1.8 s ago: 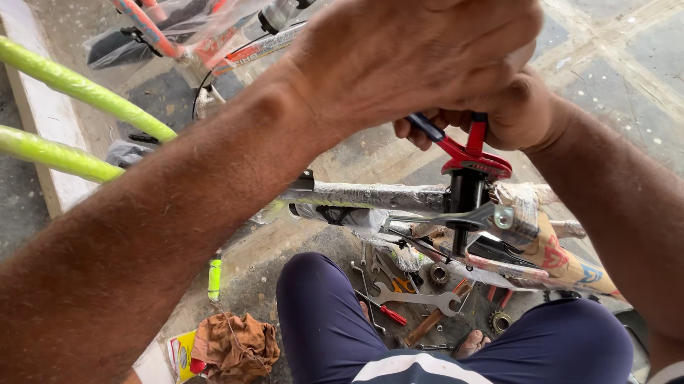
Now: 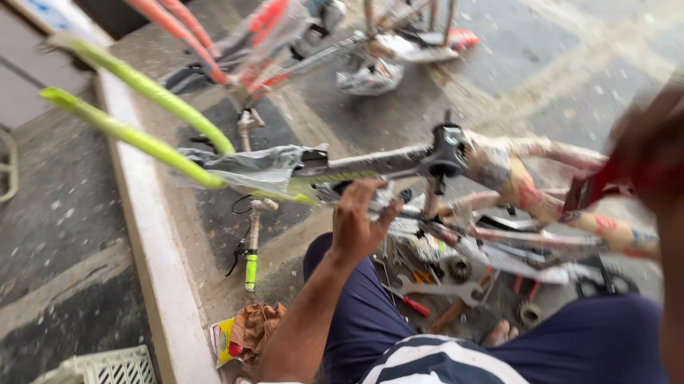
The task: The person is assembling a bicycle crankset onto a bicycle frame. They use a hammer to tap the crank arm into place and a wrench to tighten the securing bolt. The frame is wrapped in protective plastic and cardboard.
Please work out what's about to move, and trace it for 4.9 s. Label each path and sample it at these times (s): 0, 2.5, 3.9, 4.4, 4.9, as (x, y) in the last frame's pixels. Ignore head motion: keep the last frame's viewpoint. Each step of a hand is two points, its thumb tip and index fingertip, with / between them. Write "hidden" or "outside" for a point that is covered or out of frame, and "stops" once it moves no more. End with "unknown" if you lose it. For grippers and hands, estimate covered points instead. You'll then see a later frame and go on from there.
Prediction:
red pliers with blue grips: (609, 179) (419, 336) stops
black chainring with crank arm: hidden (583, 333) hidden hidden (449, 257)
left hand: (401, 203)/(386, 185) (410, 181)/(385, 132) (385, 183)/(359, 140) (515, 336)/(512, 279) (437, 263)/(432, 256)
right hand: (641, 138)/(648, 104) outside (576, 315)/(582, 316) (590, 292)/(576, 298) (426, 283)/(445, 268)

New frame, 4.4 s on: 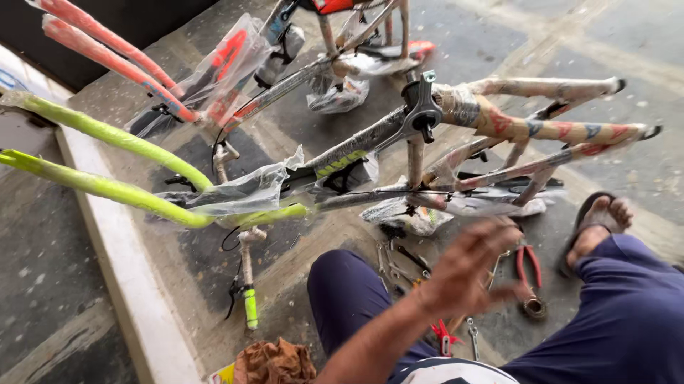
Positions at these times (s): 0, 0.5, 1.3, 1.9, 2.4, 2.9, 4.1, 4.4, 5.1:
black chainring with crank arm: hidden (446, 236) (449, 139) (434, 126) (415, 135) stops
left hand: (527, 295)/(511, 238) (436, 236)/(430, 231) (368, 145)/(361, 144) (369, 146)/(358, 143) (358, 184)/(358, 180) (371, 197)/(374, 200) (427, 249)/(428, 243) (425, 247)/(427, 237) (421, 230)/(414, 240)
right hand: (585, 251)/(575, 261) (429, 266)/(445, 248) (440, 160)/(459, 150) (422, 152)/(442, 140) (440, 292)/(441, 283) (418, 275)/(421, 275) (439, 249)/(434, 245) (437, 243)/(433, 241) (429, 245)/(428, 238)

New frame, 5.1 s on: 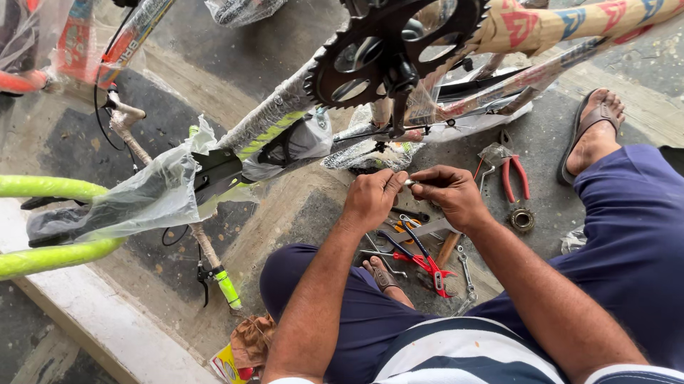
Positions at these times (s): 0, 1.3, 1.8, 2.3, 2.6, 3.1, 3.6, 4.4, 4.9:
small metal cotter pin: (406, 182) (413, 166) (422, 175) (415, 195) (409, 209) (400, 234) (410, 242) (426, 239) (423, 216)
left hand: (407, 176)/(399, 187) (405, 164)/(406, 164) (415, 177)/(418, 173) (386, 179)/(387, 173) (253, 234)/(249, 231) (396, 240)/(393, 231) (411, 234)/(399, 248) (417, 228)/(412, 247) (411, 205)/(413, 230)
right hand: (417, 188)/(414, 178) (431, 181)/(427, 168) (436, 169)/(431, 190) (423, 191)/(425, 199) (428, 223)/(433, 218) (412, 238)/(407, 228) (419, 234)/(408, 233) (433, 245)/(424, 224) (436, 205)/(430, 200)

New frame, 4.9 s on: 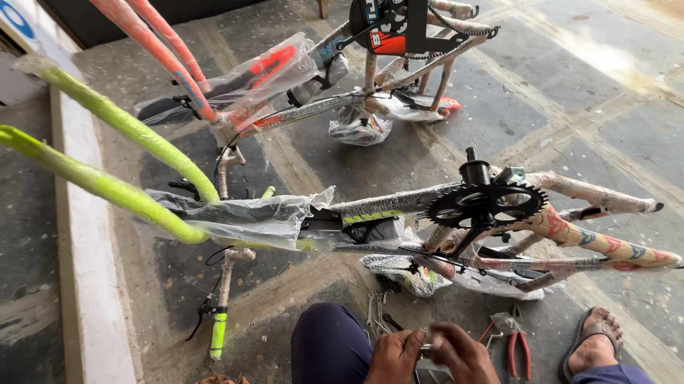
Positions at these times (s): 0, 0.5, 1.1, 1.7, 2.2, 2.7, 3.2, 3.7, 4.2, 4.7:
black chainring with crank arm: (486, 206) (486, 206) (486, 206) (480, 220) (478, 218) (476, 214) (462, 214) (449, 207) (398, 241) (444, 196)
wooden-handled hammer: outside outside outside outside outside outside outside outside outside (429, 370)
small metal cotter pin: (425, 347) (398, 345) (428, 327) (472, 272) (483, 237) (475, 231) (485, 227) hidden hidden hidden
left hand: (421, 328)/(415, 355) (393, 328)/(402, 350) (415, 318)/(421, 338) (472, 251)/(457, 241) (461, 242)/(461, 236) (460, 237)/(459, 228) (475, 254)/(474, 255) (529, 253)/(522, 256) (460, 280)/(453, 286) (442, 274)/(429, 251)
right hand: (437, 344)/(432, 338) (406, 342)/(404, 337) (430, 330)/(424, 314) (483, 275)/(484, 263) (491, 242)/(488, 232) (488, 236)/(492, 226) (494, 235)/(498, 222) (475, 235)/(462, 224) (445, 284)/(459, 276) (418, 383)/(418, 374)

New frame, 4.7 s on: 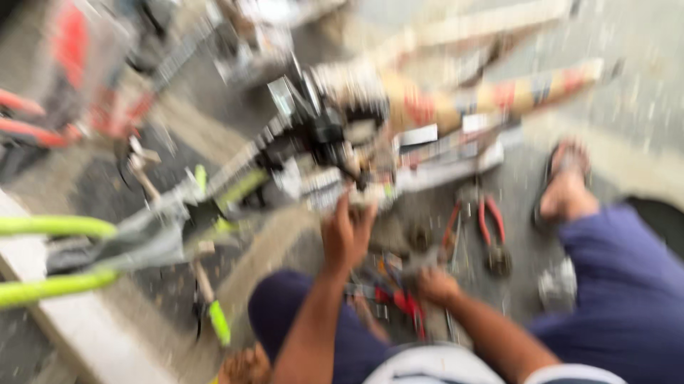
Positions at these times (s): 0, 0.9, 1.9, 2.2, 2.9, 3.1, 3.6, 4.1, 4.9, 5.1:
black chainring with crank arm: (326, 130) (350, 144) (344, 138) (348, 134) (353, 127) (344, 133) (343, 130) (347, 134) (338, 130) (330, 132)
wooden-handled hammer: (430, 272) (499, 280) (422, 260) (404, 267) (398, 276) (398, 243) (393, 290) (440, 262) (438, 286) (554, 230)
left hand: (374, 206)/(355, 186) (376, 205)/(363, 187) (404, 175)/(407, 165) (415, 175)/(411, 161) (414, 161)/(412, 153) (411, 179)/(397, 161) (409, 165)/(410, 157) (412, 170)/(413, 165) (409, 162)/(403, 156) (405, 164)/(401, 161)
right hand: (423, 287)/(422, 279) (486, 279)/(495, 263) (437, 255)/(431, 230) (416, 261)/(430, 226) (409, 255)/(409, 225) (412, 240)/(413, 208) (405, 262)/(404, 230) (447, 238)/(429, 223) (439, 245)/(425, 238) (493, 237)/(476, 233)

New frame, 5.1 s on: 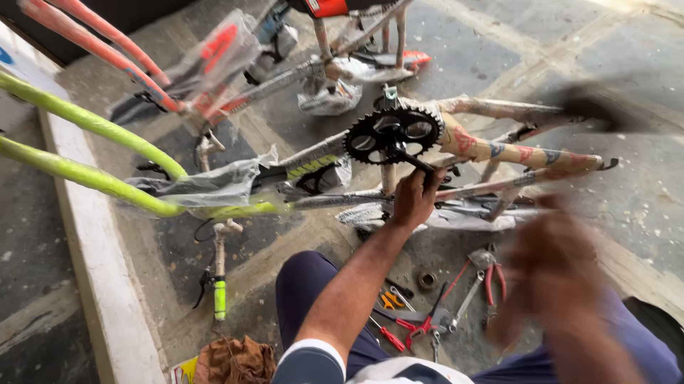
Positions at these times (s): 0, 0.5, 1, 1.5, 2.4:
black chainring with crank arm: (393, 134) (394, 135) (395, 126) (398, 127) (378, 130)
wooden-handled hammer: (550, 203) (557, 195) (513, 197) (447, 231) (427, 303)
left hand: (443, 173)/(438, 174) (442, 173)/(439, 175) (440, 171)/(436, 172) (438, 184)/(430, 179) (384, 226)/(404, 237)
right hand: (503, 224)/(489, 225) (482, 206)/(468, 203) (487, 212)/(473, 218) (439, 245)/(430, 247) (406, 259)/(405, 245)

